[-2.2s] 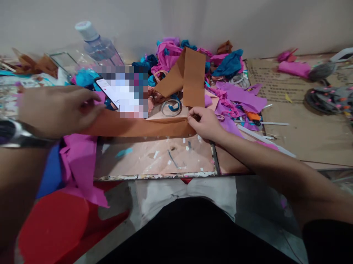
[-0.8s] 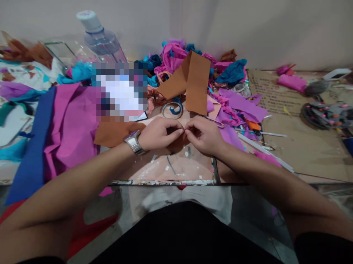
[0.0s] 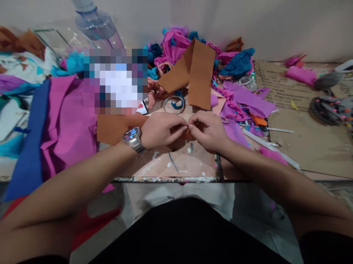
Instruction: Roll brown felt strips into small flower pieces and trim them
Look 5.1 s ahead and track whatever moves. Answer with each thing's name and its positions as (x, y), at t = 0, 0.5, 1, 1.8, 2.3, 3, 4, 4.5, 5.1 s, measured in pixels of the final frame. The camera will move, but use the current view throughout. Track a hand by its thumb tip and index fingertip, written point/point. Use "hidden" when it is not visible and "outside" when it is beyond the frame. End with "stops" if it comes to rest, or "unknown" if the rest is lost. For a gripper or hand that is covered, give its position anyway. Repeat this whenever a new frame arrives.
long brown felt strip: (117, 128) (116, 129) (112, 131) (163, 145) (163, 146) (157, 146) (152, 145) (154, 147) (151, 147)
left hand: (186, 128)/(185, 129) (183, 127)/(182, 131) (184, 130)/(182, 134) (180, 130)/(179, 135) (181, 131)/(178, 136) (180, 130)/(180, 135) (174, 128)/(181, 131) (175, 130)/(178, 130) (178, 132)/(179, 137)
right hand: (190, 126)/(191, 128) (189, 127)/(189, 128) (186, 128)/(186, 129) (186, 130)/(185, 129) (185, 128)/(185, 128) (186, 130)/(184, 129) (187, 129)/(183, 128) (188, 128)/(185, 128) (185, 132)/(182, 131)

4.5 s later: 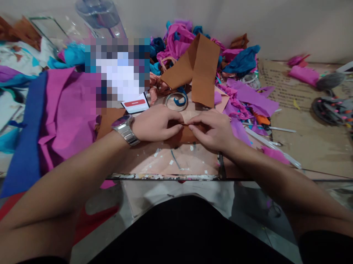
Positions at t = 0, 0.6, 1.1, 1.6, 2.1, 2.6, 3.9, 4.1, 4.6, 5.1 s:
long brown felt strip: (157, 144) (154, 144) (153, 144) (153, 144) (153, 144) (156, 145) (155, 144) (155, 144) (157, 136) (166, 143)
left hand: (178, 128)/(181, 128) (182, 130)/(182, 134) (186, 126)/(183, 132) (185, 123)/(182, 131) (186, 123)/(182, 130) (186, 123)/(181, 130) (179, 130)/(180, 133) (183, 131)/(179, 136) (175, 123)/(169, 129) (186, 130)/(182, 132)

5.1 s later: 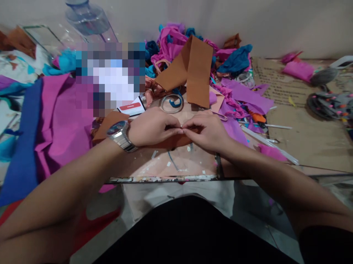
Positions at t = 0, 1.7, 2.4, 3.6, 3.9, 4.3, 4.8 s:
long brown felt strip: (163, 145) (149, 133) (174, 139) (171, 142) (171, 142) (157, 145) (155, 145)
left hand: (182, 131)/(179, 133) (147, 106)/(146, 104) (187, 123)/(181, 128) (184, 126)/(181, 131) (184, 127)/(181, 132) (182, 127)/(183, 132) (186, 125)/(183, 132)
right hand: (183, 130)/(182, 131) (187, 127)/(184, 129) (189, 123)/(188, 123) (188, 125)/(187, 125) stops

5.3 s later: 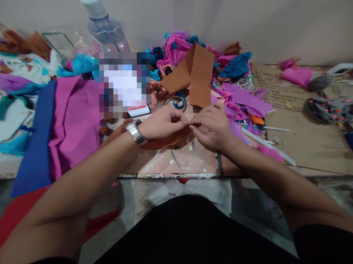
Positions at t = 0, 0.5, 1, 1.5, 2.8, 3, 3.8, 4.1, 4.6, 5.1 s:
long brown felt strip: (160, 143) (173, 141) (180, 138) (182, 138) (173, 137) (171, 139) (161, 142) stops
left hand: (189, 124)/(185, 131) (188, 124)/(185, 130) (188, 125)/(182, 129) (188, 125)/(185, 127) (183, 127)/(181, 130) (183, 128)/(178, 131) (183, 130)/(181, 132) (184, 131)/(182, 134) (186, 128)/(182, 133) (186, 126)/(182, 132)

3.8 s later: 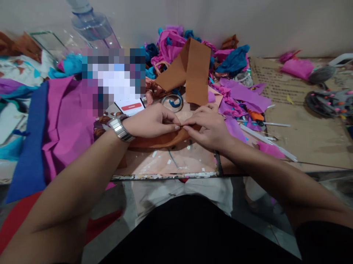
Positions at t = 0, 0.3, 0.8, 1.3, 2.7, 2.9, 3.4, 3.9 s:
long brown felt strip: (157, 142) (157, 143) (157, 142) (157, 142) (171, 138) stops
left hand: (179, 129)/(178, 131) (180, 130)/(179, 133) (182, 127)/(179, 132) (182, 125)/(179, 131) (183, 122)/(179, 129) (184, 128)/(179, 132) stops

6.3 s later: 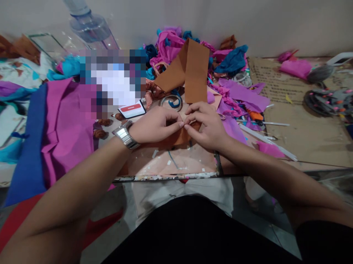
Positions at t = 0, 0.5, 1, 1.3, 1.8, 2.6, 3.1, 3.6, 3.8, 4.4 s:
long brown felt strip: (172, 140) (181, 138) (180, 137) (181, 137) (180, 137) (169, 126) (174, 135) (174, 140) (170, 142) (166, 143)
left hand: (185, 124)/(178, 132) (185, 126)/(181, 129) (182, 125)/(181, 128) (183, 126)/(182, 128) (183, 126)/(183, 128) (167, 117)/(170, 114) (173, 123)/(177, 124) (180, 128)/(180, 130) (181, 129)/(179, 132) (181, 129)/(177, 134)
right hand: (186, 125)/(186, 126) (187, 126)/(188, 128) (186, 124)/(187, 126) (188, 124)/(189, 127) (189, 125)/(189, 127) (193, 120)/(194, 122) (188, 125)/(189, 126) (187, 127)/(187, 128) stops

